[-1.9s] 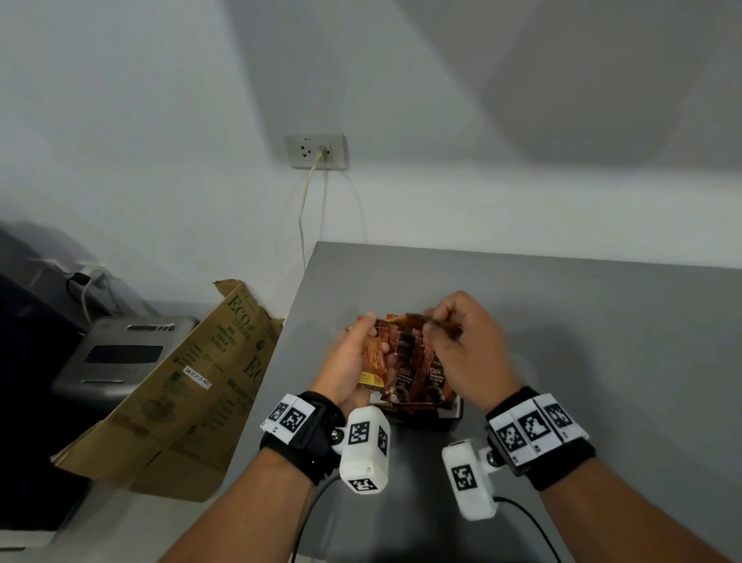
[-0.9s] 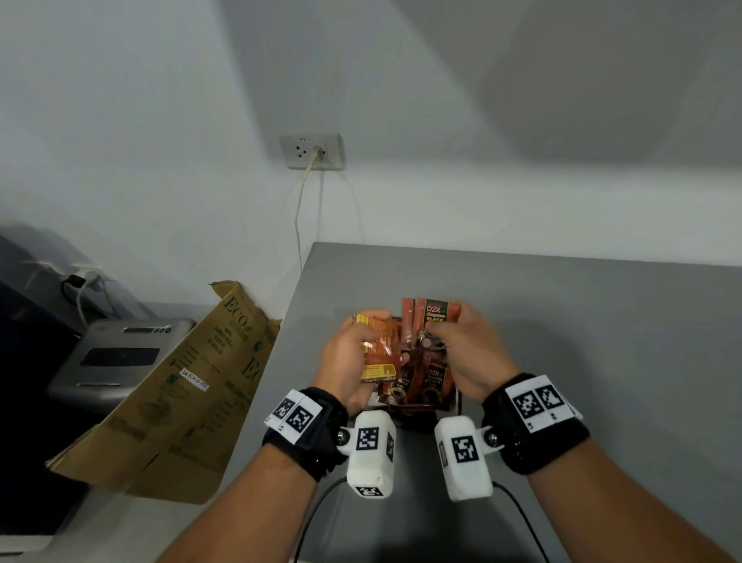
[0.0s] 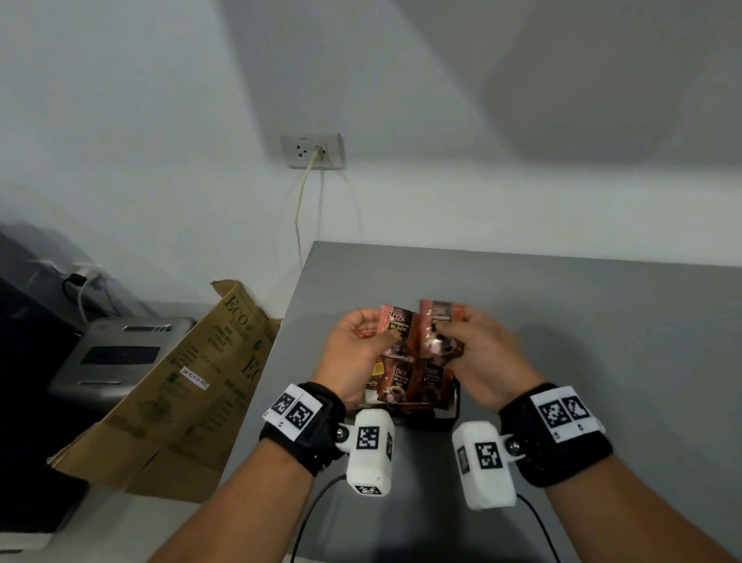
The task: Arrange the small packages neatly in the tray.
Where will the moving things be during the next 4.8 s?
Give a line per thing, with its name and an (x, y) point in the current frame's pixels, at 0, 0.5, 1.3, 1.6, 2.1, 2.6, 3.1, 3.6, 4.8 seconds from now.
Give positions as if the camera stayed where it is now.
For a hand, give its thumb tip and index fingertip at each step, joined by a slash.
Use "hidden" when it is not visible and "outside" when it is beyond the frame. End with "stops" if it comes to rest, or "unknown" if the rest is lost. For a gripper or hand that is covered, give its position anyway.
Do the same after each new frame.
bunch of red-orange coffee sachets: (395, 333) (374, 355) (395, 343) (392, 349) (380, 338) (316, 346) (316, 356) (338, 354) (397, 332)
left hand: (396, 338)/(391, 320) (381, 348)/(382, 332) (407, 345)/(413, 333) (400, 356)/(415, 342) (401, 356)/(392, 307) (332, 339)/(325, 323) (330, 353)/(325, 338) (348, 361)/(351, 339) (416, 343)/(408, 310)
right hand: (436, 326)/(428, 315) (439, 325)/(425, 319) (400, 349)/(392, 317) (388, 385)/(378, 312) (396, 326)/(389, 308) (384, 353)/(372, 352) (379, 356)/(370, 347) (416, 367)/(403, 371) (415, 328)/(414, 321)

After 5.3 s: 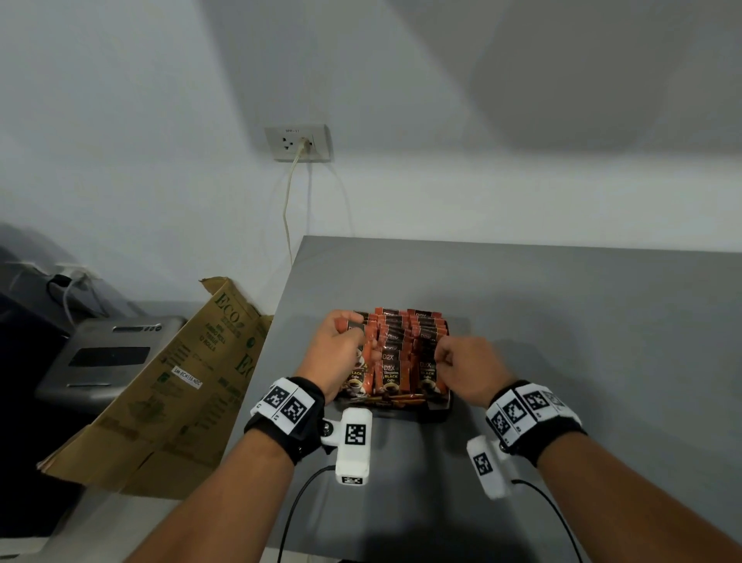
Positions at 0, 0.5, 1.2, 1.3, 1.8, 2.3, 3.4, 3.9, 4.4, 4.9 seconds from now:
bunch of red-orange coffee sachets: (358, 339) (380, 346) (325, 348) (329, 353) hidden hidden hidden hidden hidden hidden
bunch of red-orange coffee sachets: hidden hidden hidden hidden hidden hidden (359, 354) (366, 329) (378, 342) (373, 330)
red-orange coffee sachet with yellow label: hidden hidden hidden hidden hidden hidden (419, 354) (388, 337) (417, 301) (400, 341)
left hand: (357, 341)/(365, 321) (393, 362)/(388, 328) (330, 349)/(328, 331) (327, 351)/(329, 337) (353, 356)/(359, 343) (360, 386)/(372, 364) (338, 355)/(346, 343) (385, 318)/(394, 314) (379, 323)/(382, 308) (404, 335)/(395, 309)
right hand: (443, 362)/(434, 365) (402, 345)/(401, 330) (376, 366)/(359, 367) (374, 367)/(359, 365) (420, 331)/(412, 329) (411, 364)/(400, 362) (430, 350)/(426, 353) (402, 334)/(395, 335) (430, 307)/(436, 306) (404, 336)/(409, 318)

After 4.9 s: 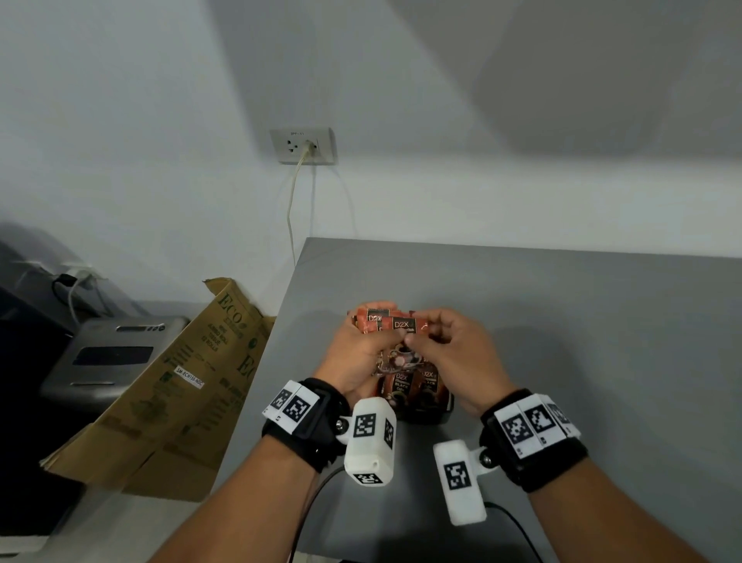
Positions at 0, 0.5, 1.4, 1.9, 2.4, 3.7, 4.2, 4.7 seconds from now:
bunch of red-orange coffee sachets: (374, 331) (377, 336) (368, 340) (389, 329) (394, 349) (366, 346) (379, 355) (395, 367)
red-orange coffee sachet with yellow label: (401, 341) (440, 326) (451, 335) (428, 331) hidden hidden hidden hidden
left hand: (405, 336)/(396, 310) (382, 333)/(385, 306) (357, 334)/(376, 317) (388, 340)/(383, 332) (406, 346)/(419, 333) (377, 348)/(384, 326) (378, 368)/(398, 347) (388, 383)/(410, 364)
right hand: (406, 336)/(411, 319) (439, 323)/(432, 314) (451, 330)/(438, 318) (427, 332)/(433, 313) (384, 384)/(396, 296) (439, 377)/(422, 366) (408, 388)/(405, 367) (423, 378)/(409, 372)

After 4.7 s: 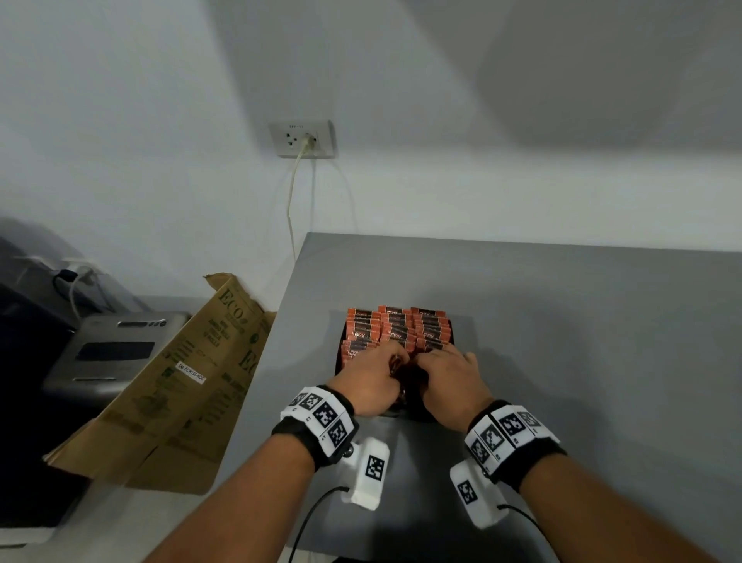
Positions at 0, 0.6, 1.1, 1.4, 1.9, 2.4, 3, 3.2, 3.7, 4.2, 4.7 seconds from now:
bunch of red-orange coffee sachets: (397, 364) (389, 366) (383, 348) (357, 351) (362, 362) (353, 362) hidden hidden hidden hidden hidden
left hand: (389, 381)/(411, 362) (387, 381)/(407, 360) (405, 361)/(401, 329) (358, 345)/(370, 330) (379, 368)/(374, 335) (343, 343)/(356, 339) (355, 368)/(363, 366) (360, 372)/(364, 370) (348, 365)/(359, 367) (346, 361)/(363, 366) (352, 365)/(368, 367)
right hand: (424, 376)/(410, 370) (427, 379)/(421, 374) (400, 343)/(393, 328) (438, 350)/(431, 348) (422, 369)/(417, 349) (406, 359)/(394, 359) (408, 367)/(404, 362) (423, 369)/(418, 365) (393, 375)/(378, 371) (405, 373)/(388, 368) (402, 374)/(389, 373)

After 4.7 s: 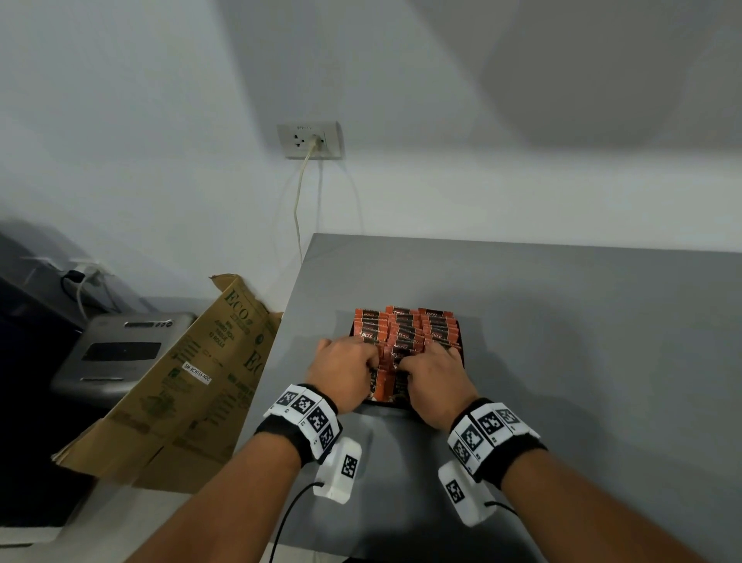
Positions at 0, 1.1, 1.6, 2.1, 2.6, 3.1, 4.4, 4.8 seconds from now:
left hand: (360, 366)/(376, 367) (406, 352)/(408, 323) (405, 348)/(407, 317) (395, 362)/(388, 326) (408, 371)/(405, 338) (398, 365)/(392, 329) (387, 386)/(385, 346) (390, 382)/(385, 344)
right hand: (411, 374)/(397, 373) (413, 355)/(429, 322) (415, 348)/(428, 316) (426, 373)/(436, 335) (413, 379)/(425, 339) (404, 376)/(408, 335) (425, 396)/(437, 354) (417, 394)/(433, 351)

